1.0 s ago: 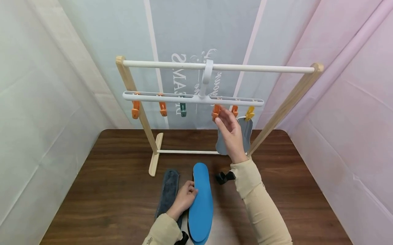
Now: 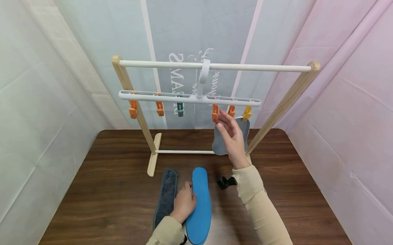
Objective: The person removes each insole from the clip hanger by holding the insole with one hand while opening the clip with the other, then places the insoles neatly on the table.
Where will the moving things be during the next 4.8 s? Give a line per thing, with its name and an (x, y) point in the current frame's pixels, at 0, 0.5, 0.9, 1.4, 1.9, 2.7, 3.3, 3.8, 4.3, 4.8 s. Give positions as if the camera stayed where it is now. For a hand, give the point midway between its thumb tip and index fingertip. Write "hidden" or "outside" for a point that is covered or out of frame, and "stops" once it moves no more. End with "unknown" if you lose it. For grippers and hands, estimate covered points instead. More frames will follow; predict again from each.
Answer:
blue insole: (200, 206) (201, 206) (208, 204) stops
light gray insole: (219, 141) (219, 141) (219, 141) (219, 141) (227, 135) (227, 138) (227, 142) (227, 144) (227, 146) (227, 155)
left hand: (196, 191) (197, 187) (207, 162) (217, 147) (222, 136) (223, 137) (224, 142) (224, 143) (224, 144) (224, 153)
right hand: (222, 118) (223, 120) (225, 121) (239, 125) (242, 123) (240, 116) (236, 111) stops

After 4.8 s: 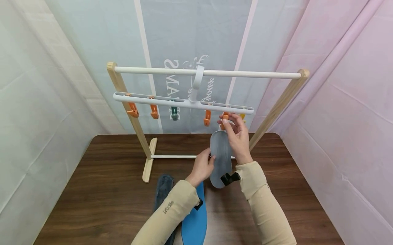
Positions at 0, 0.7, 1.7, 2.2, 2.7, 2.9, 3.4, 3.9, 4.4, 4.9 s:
light gray insole: (221, 159) (225, 180) (229, 201) (231, 207) stops
light gray insole: (236, 145) (236, 145) (236, 145) (236, 145) (236, 145) (236, 145) (236, 145) (236, 145) (236, 145) (247, 137)
left hand: (219, 158) (222, 175) (224, 194) (227, 198) (226, 197) (224, 196) (219, 189) (229, 157) (234, 143) (238, 140)
right hand: (228, 117) (228, 117) (229, 117) (230, 118) (230, 118) (231, 118) (236, 121) (240, 122) (245, 125) (256, 121)

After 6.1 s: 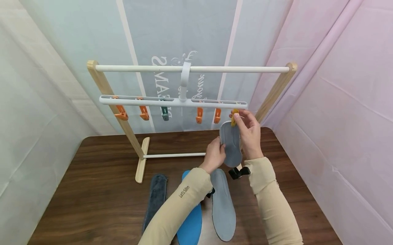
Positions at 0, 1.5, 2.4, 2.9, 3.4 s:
light gray insole: (231, 144) (228, 184) (229, 200) stops
left hand: (228, 141) (223, 176) (221, 190) (220, 191) (217, 191)

